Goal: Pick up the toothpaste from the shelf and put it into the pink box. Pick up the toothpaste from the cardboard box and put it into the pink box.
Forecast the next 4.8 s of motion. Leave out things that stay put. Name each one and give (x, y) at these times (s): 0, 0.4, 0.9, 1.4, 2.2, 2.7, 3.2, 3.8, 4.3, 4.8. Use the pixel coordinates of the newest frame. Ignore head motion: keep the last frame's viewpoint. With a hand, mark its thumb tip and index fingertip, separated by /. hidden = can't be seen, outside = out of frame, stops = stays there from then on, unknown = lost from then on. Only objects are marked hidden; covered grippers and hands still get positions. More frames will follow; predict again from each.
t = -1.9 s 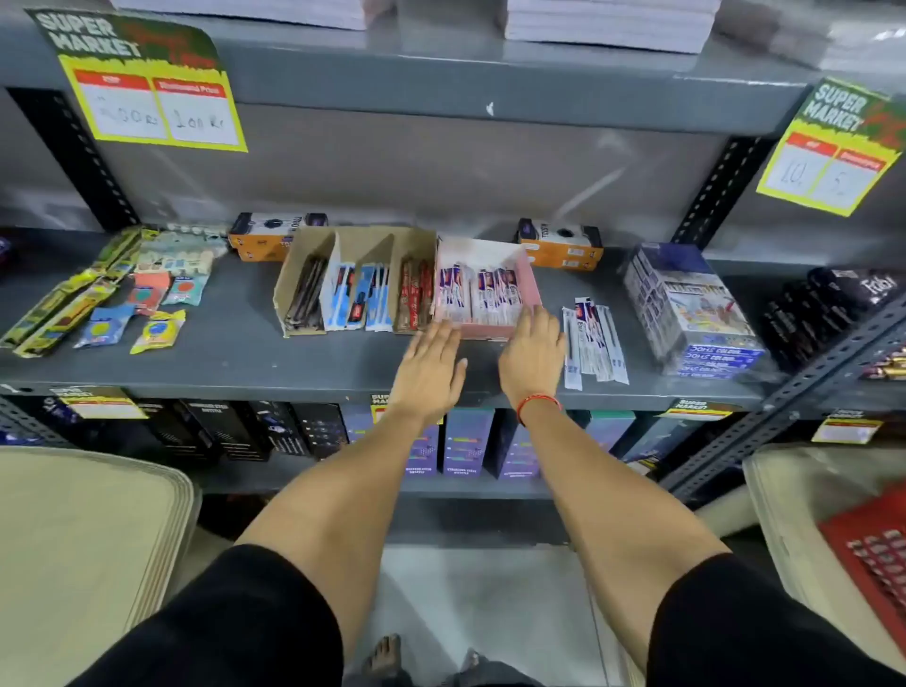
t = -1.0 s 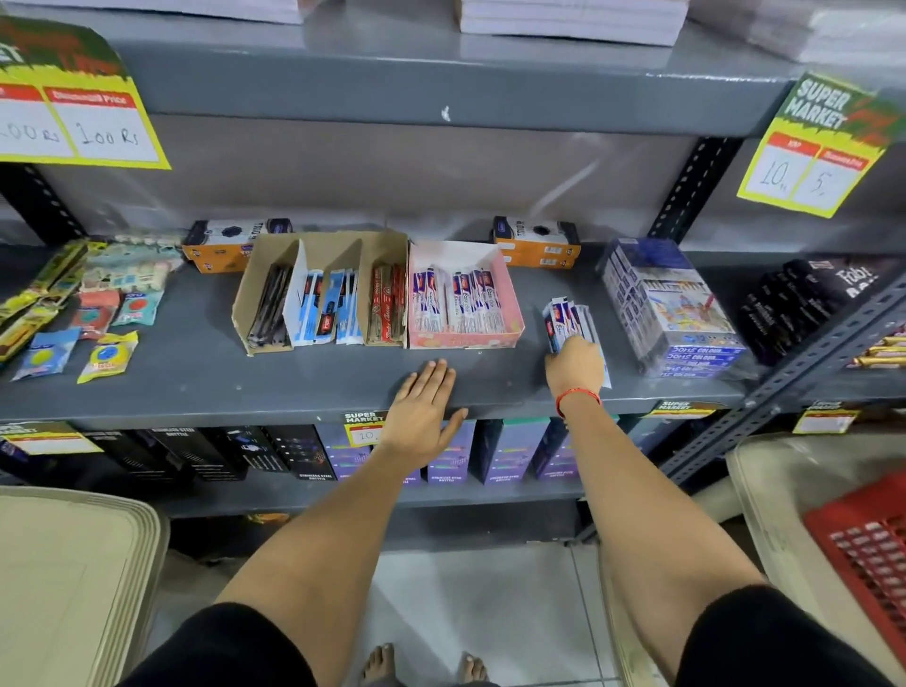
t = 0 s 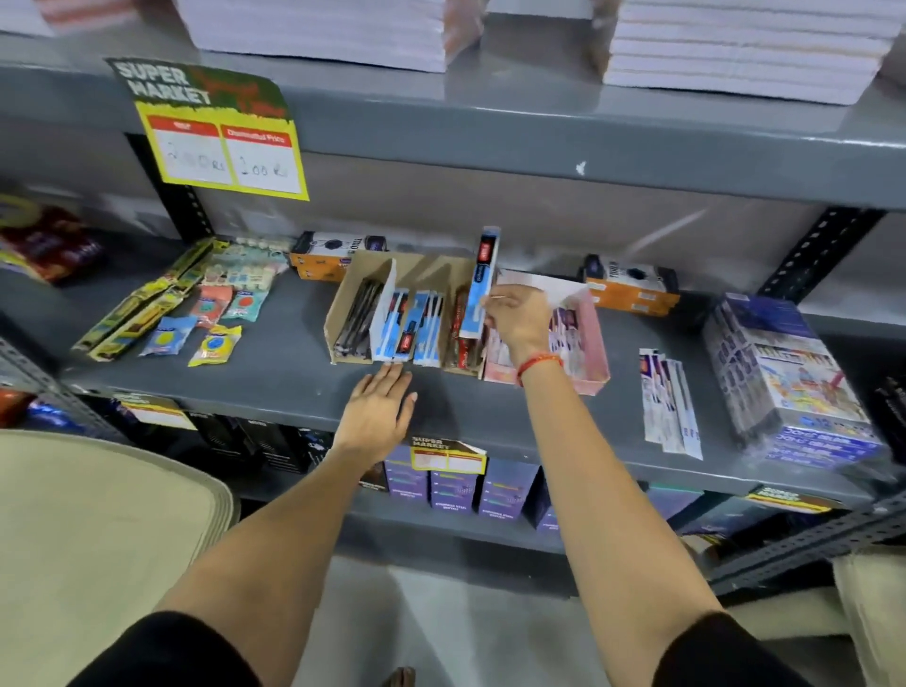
blue packet with black and red label: (478, 283) (399, 300) (398, 327) stops
blue packet with black and red label: (411, 324) (411, 324) (411, 324) (398, 332) (388, 241) (397, 284) (404, 318) (411, 322) stops
left hand: (411, 393)/(406, 370) (380, 396)/(375, 383) (375, 398)/(376, 384) (375, 398)/(376, 385) (374, 399)/(376, 385) (374, 398)/(376, 386) (375, 402)/(378, 387) (374, 402)/(376, 388) (376, 403)/(375, 392) (434, 407)/(435, 384)
right hand: (485, 307)/(487, 304) (413, 301)/(410, 315) (415, 336)/(417, 334) (414, 331)/(402, 330) (408, 253)/(410, 252) unknown

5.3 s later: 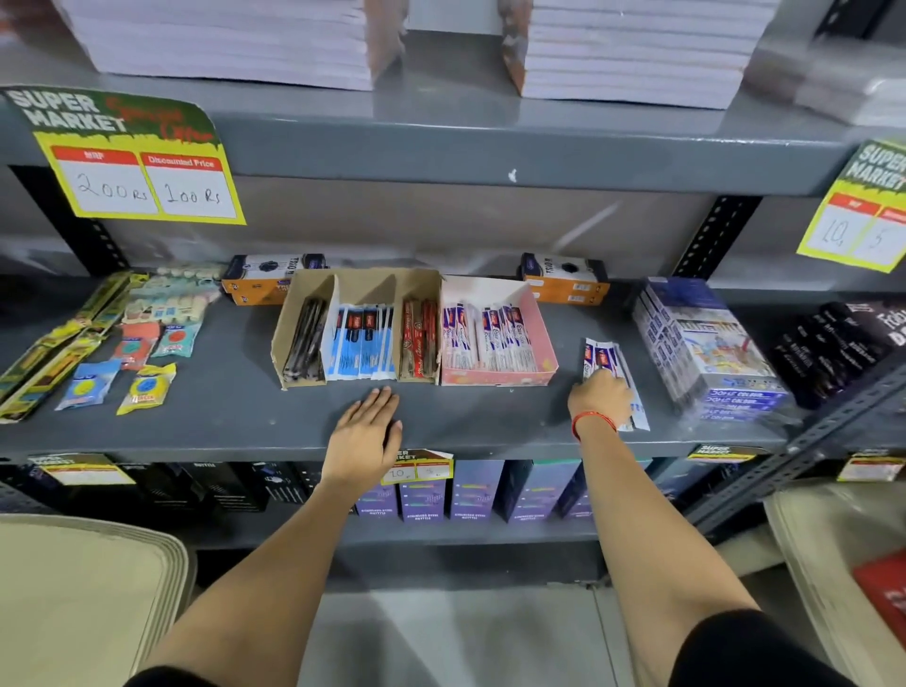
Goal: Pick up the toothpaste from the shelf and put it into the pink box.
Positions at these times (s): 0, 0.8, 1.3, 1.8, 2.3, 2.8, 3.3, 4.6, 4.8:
white and purple toothpaste packet: (590, 371) (577, 326) (506, 308) (514, 337) (520, 338) (511, 329) (515, 332) (522, 337) (522, 337)
white and purple toothpaste packet: (608, 382) (608, 382) (608, 382) (608, 382) (608, 382) (608, 382) (608, 382) (600, 373) (588, 372)
right hand: (583, 384)/(598, 385) (578, 338)/(579, 338) (508, 323)/(511, 323) (504, 342)/(510, 340) (474, 338)/(483, 334) (496, 329)/(492, 335) (494, 342)/(493, 343) (600, 374)/(620, 370) (588, 374)/(609, 373)

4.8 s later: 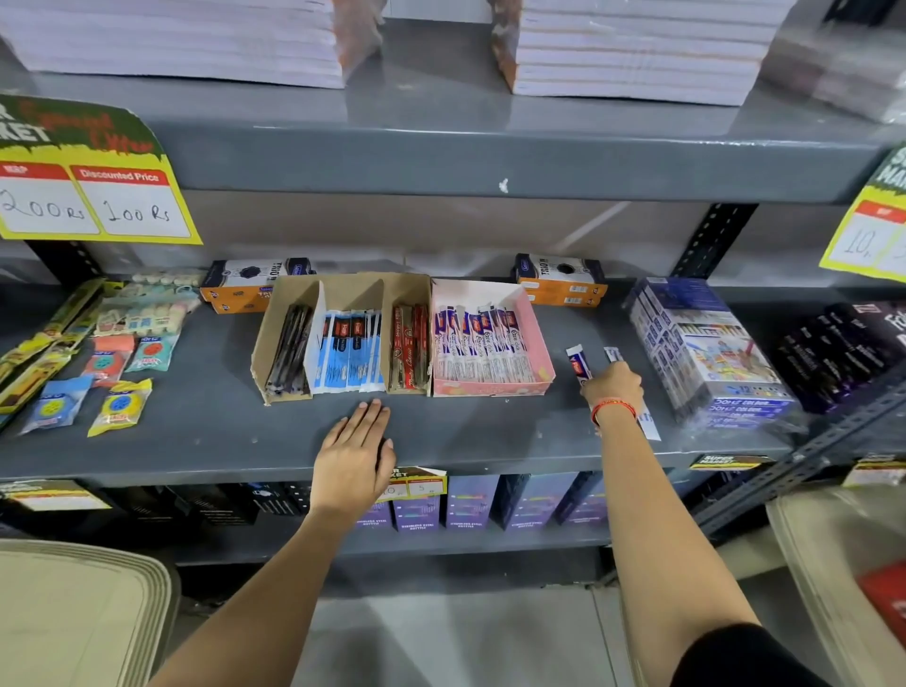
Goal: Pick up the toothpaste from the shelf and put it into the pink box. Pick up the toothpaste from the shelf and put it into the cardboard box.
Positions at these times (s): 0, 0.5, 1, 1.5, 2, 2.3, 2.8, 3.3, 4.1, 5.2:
white and purple toothpaste packet: (586, 380) (562, 331) (458, 344) (494, 343) (481, 342) (478, 340) hidden hidden hidden hidden
blue packet with white back: (637, 399) (637, 399) (637, 399) (637, 399) (637, 399) (637, 399) (633, 395) (612, 374) (503, 331) (344, 334)
left hand: (385, 441)/(380, 420) (385, 441)/(381, 421) (384, 441)/(381, 421) (384, 441)/(382, 420) (384, 442)/(382, 420) (383, 441)/(381, 420) (383, 440)/(379, 421) (383, 441)/(378, 422) (385, 442)/(377, 422) (338, 452)/(331, 425)
right hand: (586, 383)/(608, 380) (566, 324)/(567, 320) (464, 342)/(466, 339) (494, 334)/(490, 336) (472, 341)/(469, 338) (459, 345)/(467, 338) (593, 366)/(615, 361) (610, 385)/(622, 385) (508, 332)/(505, 329) (346, 356)/(338, 341)

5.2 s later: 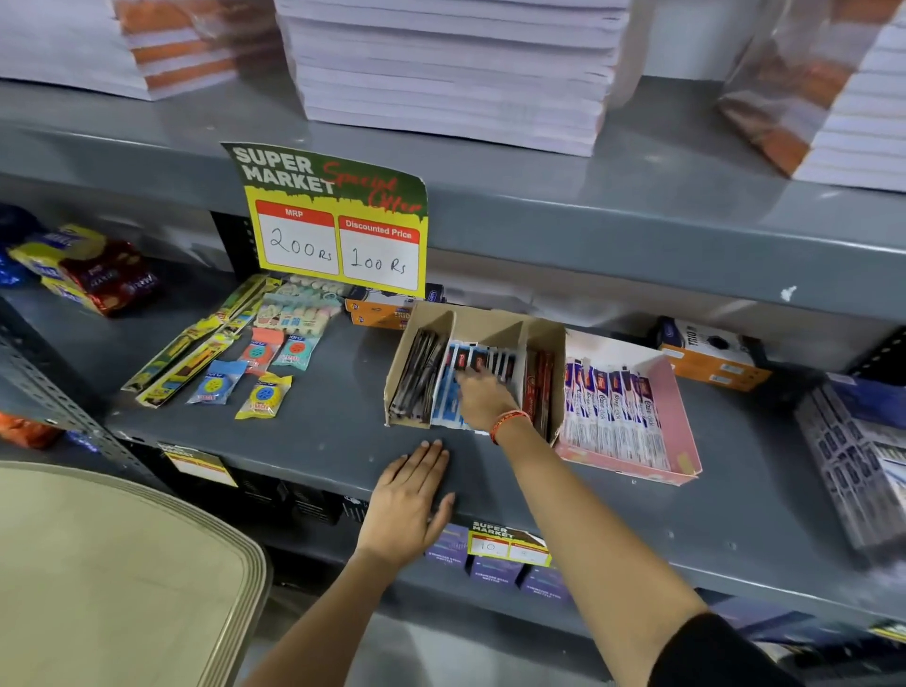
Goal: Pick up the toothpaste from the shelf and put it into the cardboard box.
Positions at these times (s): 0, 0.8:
blue packet with white back: (473, 371) (470, 391)
right hand: (467, 393)/(460, 374) (555, 374)/(547, 366)

